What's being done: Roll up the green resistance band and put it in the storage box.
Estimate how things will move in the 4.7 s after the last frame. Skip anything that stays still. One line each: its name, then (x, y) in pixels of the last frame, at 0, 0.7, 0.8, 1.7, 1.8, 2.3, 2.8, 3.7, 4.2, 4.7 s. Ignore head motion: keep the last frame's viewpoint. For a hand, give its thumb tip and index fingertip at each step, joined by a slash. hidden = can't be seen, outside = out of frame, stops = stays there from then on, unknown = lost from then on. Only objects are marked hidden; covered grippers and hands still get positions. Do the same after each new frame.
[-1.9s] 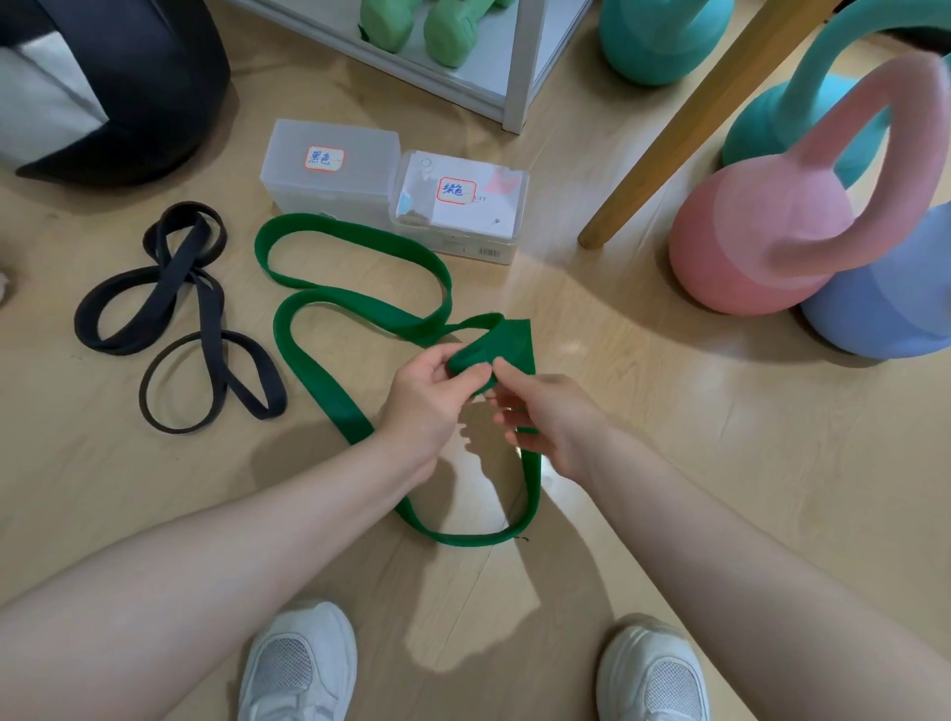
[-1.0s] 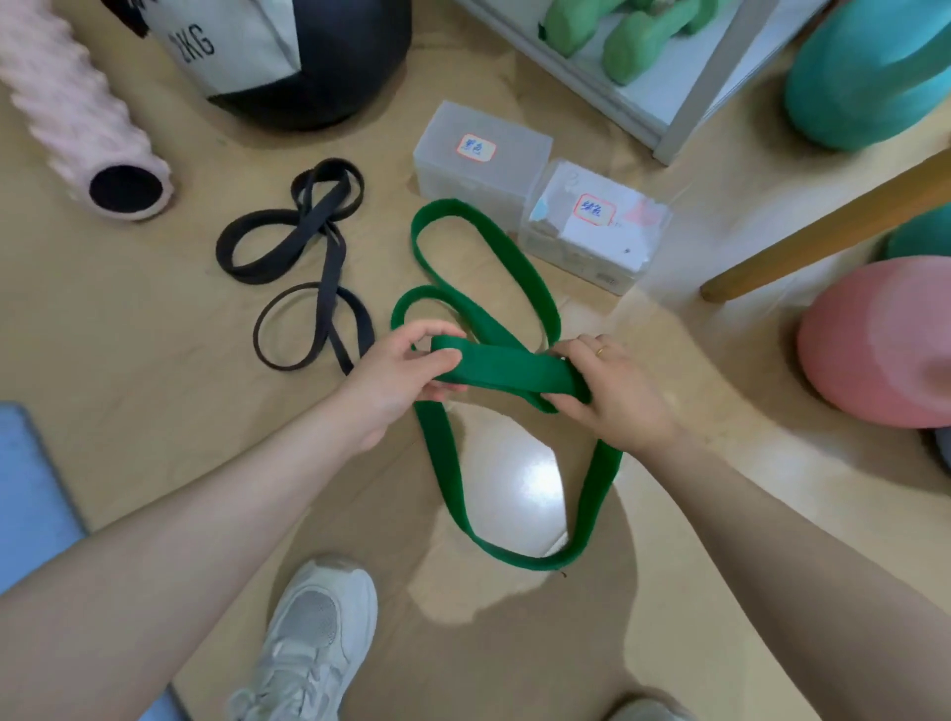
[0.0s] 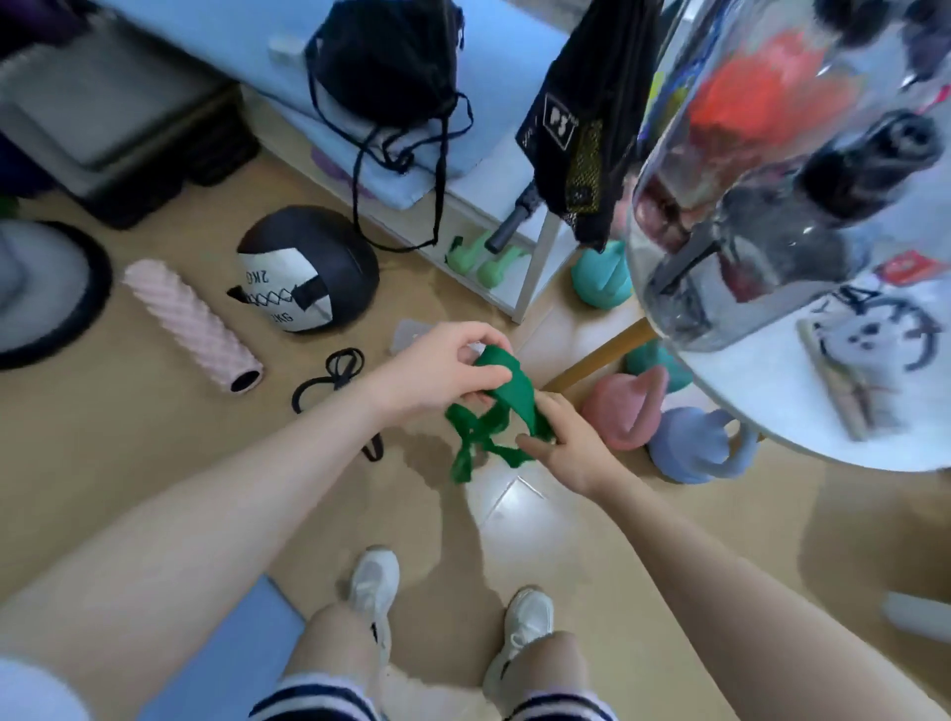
green resistance band: (502, 401) (407, 324) (391, 318) (290, 276) (270, 252) (199, 233) (17, 182) (85, 131) (320, 142) (430, 304)
left hand: (507, 376)/(515, 364) (419, 292)/(403, 267) (409, 277)/(392, 258) (282, 311)/(262, 208) (270, 281)/(246, 170) (193, 239)/(209, 144) (37, 201)/outside (78, 178)/outside (134, 99)/outside (322, 279)/(295, 206)
right hand: (517, 440)/(508, 398) (390, 356)/(426, 279) (377, 345)/(413, 268) (292, 287)/(293, 222) (287, 270)/(265, 187) (240, 287)/(251, 185) (101, 222)/(19, 101) (124, 200)/(162, 67) (315, 352)/(312, 330) (523, 329)/(509, 304)

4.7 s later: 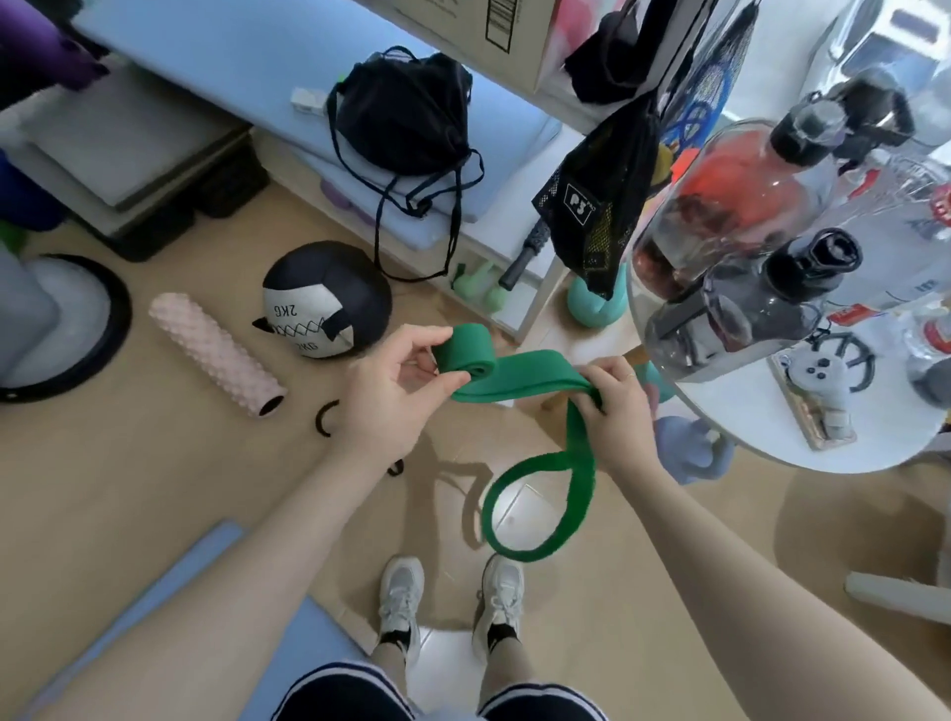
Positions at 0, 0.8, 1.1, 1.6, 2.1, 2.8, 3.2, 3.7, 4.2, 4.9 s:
green resistance band: (520, 379) (459, 472) (460, 477) (498, 478) (510, 482) (484, 483) (487, 481) (484, 483) (494, 489) (483, 484)
left hand: (466, 375)/(456, 334) (443, 476)/(442, 461) (447, 461)/(446, 448) (458, 466)/(460, 453) (469, 484)/(480, 472) (446, 481)/(457, 476) (444, 493)/(462, 484) (445, 484)/(463, 475) (457, 470)/(468, 463) (453, 443)/(452, 430)
right hand: (575, 387)/(562, 368) (468, 479)/(469, 467) (460, 474)/(462, 467) (573, 490)/(595, 486) (575, 496)/(578, 493) (573, 504)/(570, 477) (585, 509)/(583, 503) (612, 496)/(616, 498) (514, 493)/(500, 482) (525, 453)/(526, 453)

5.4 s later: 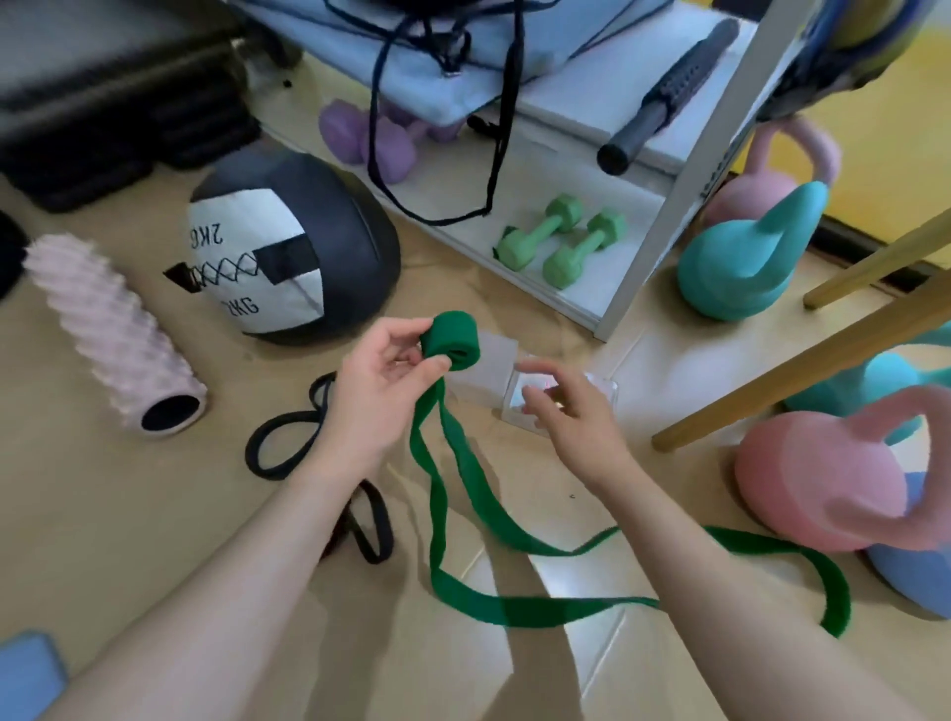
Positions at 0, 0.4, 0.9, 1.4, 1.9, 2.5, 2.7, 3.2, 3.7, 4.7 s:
green resistance band: (449, 357) (448, 434) (481, 452) (496, 453) (498, 449) (494, 450) (485, 454) (466, 496) (497, 483) (504, 460)
left hand: (444, 361)/(436, 323) (446, 436)/(454, 407) (471, 459)/(463, 440) (487, 459)/(474, 438) (489, 457)/(491, 428) (497, 468)/(490, 435) (488, 474)/(479, 443) (470, 504)/(473, 458) (479, 494)/(476, 472) (488, 471)/(475, 451)
right hand: (524, 384)/(514, 365) (449, 446)/(458, 415) (486, 461)/(496, 441) (504, 461)/(507, 440) (501, 461)/(502, 423) (497, 460)/(495, 423) (493, 465)/(493, 434) (477, 515)/(458, 471) (507, 491)/(501, 464) (516, 482)/(500, 446)

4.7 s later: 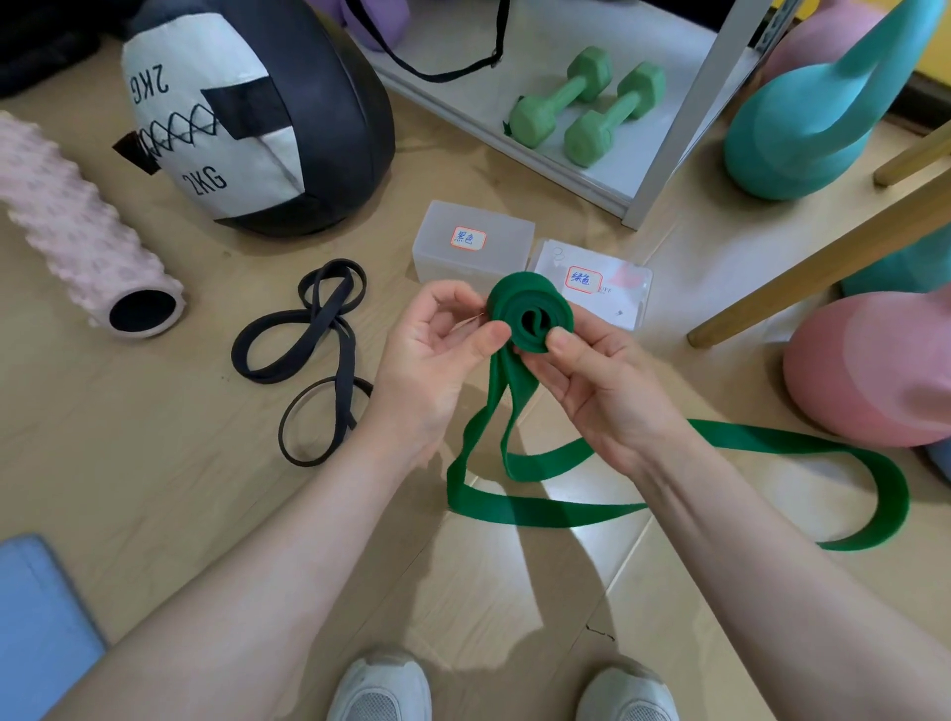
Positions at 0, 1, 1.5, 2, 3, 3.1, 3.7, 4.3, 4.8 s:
green resistance band: (528, 315) (503, 361) (505, 382) (525, 350) (520, 338) (523, 336) (484, 354) (489, 390) (507, 352)
left hand: (507, 331)/(489, 305) (491, 370)/(489, 345) (491, 386)/(483, 367) (501, 369)/(494, 346) (501, 356)/(490, 318) (507, 359)/(494, 318) (475, 370)/(464, 327) (488, 402)/(483, 351) (498, 360)/(488, 326)
right hand: (545, 338)/(522, 302) (522, 342)/(516, 308) (514, 372)/(509, 354) (550, 359)/(541, 320) (548, 337)/(532, 310) (548, 338)/(528, 311) (502, 371)/(493, 354) (498, 398)/(486, 366) (524, 369)/(520, 325)

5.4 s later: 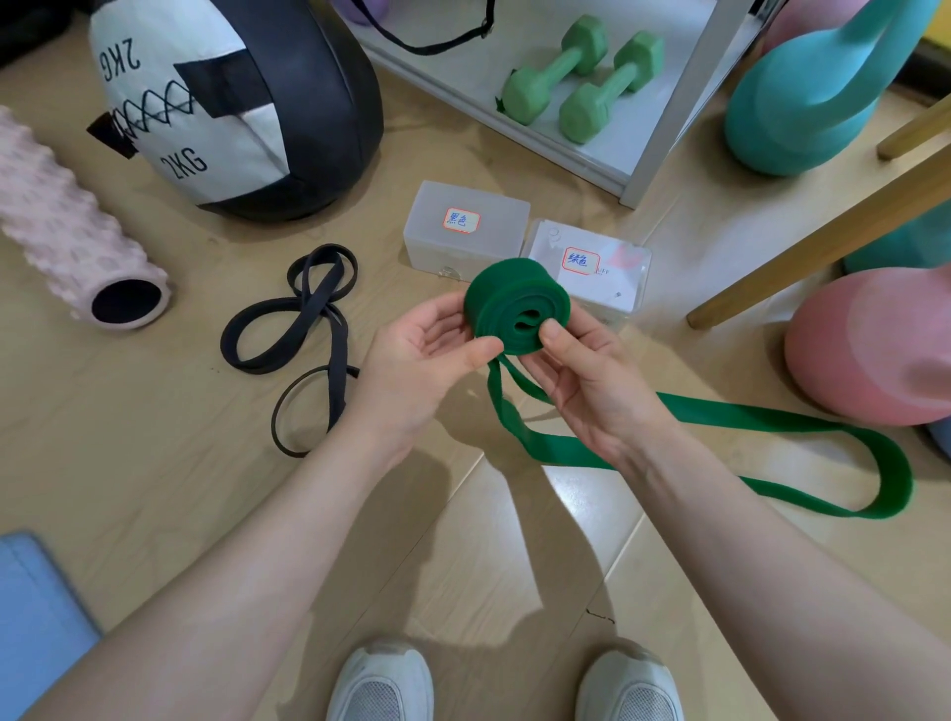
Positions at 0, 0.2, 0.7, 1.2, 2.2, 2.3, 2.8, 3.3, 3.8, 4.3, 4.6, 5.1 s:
green resistance band: (517, 306) (513, 318) (469, 321) (437, 299) (473, 377) (474, 387) (468, 384) (481, 331) (439, 336) (489, 384) (483, 404) (489, 357)
left hand: (495, 341)/(487, 293) (496, 344)/(486, 293) (459, 334)/(440, 306) (433, 320)/(431, 312) (454, 375)/(457, 378) (456, 385)/(461, 389) (464, 368)/(461, 371) (482, 355)/(470, 326) (435, 349)/(430, 334) (469, 396)/(484, 382) (467, 402)/(482, 386) (499, 367)/(486, 358)
right hand: (542, 329)/(518, 292) (532, 341)/(514, 315) (492, 319)/(473, 331) (457, 395)/(462, 368) (510, 387)/(523, 335) (513, 396)/(512, 314) (479, 410)/(483, 336) (472, 374)/(522, 298) (509, 425)/(511, 405) (513, 411)/(513, 308) (493, 444)/(480, 352) (475, 396)/(528, 317)

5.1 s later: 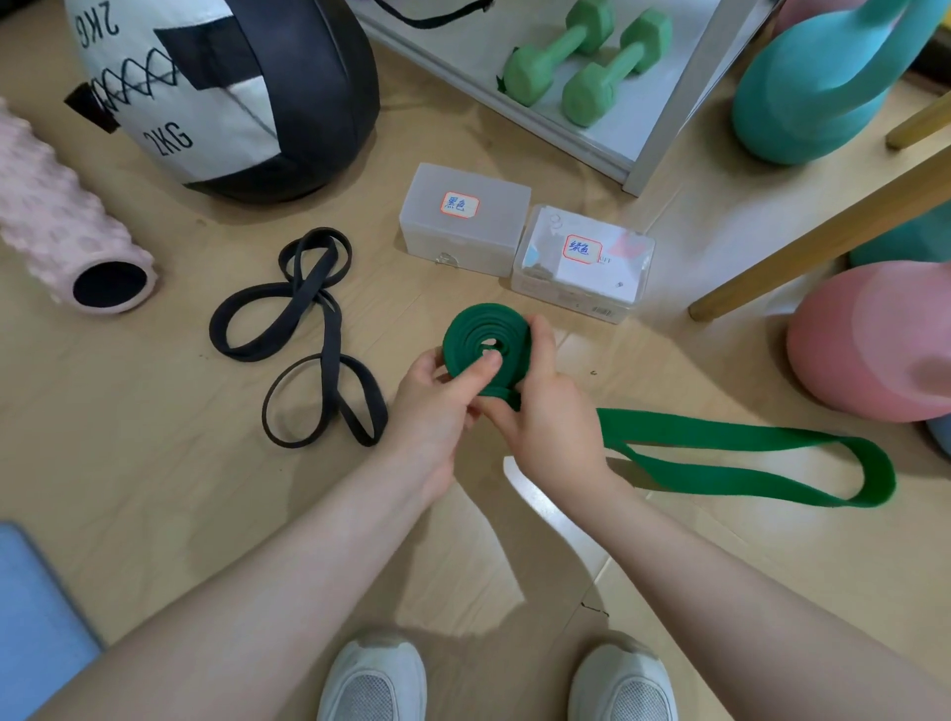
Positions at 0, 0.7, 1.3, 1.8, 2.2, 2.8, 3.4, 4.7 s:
green resistance band: (487, 348) (470, 342) (488, 364) (499, 342) (481, 338) (469, 406) (468, 355) (516, 349)
left hand: (498, 359)/(484, 349) (476, 352)/(458, 345) (495, 363)/(488, 355) (492, 351)/(475, 343) (472, 352)/(446, 317) (465, 413)/(475, 360) (447, 369)/(442, 319) (517, 350)/(511, 310)
right hand: (473, 388)/(529, 307) (489, 398)/(513, 395) (494, 388)/(498, 287) (486, 378)/(528, 296) (450, 386)/(513, 318) (483, 426)/(463, 351) (571, 456)/(555, 433) (757, 448)/(785, 441)

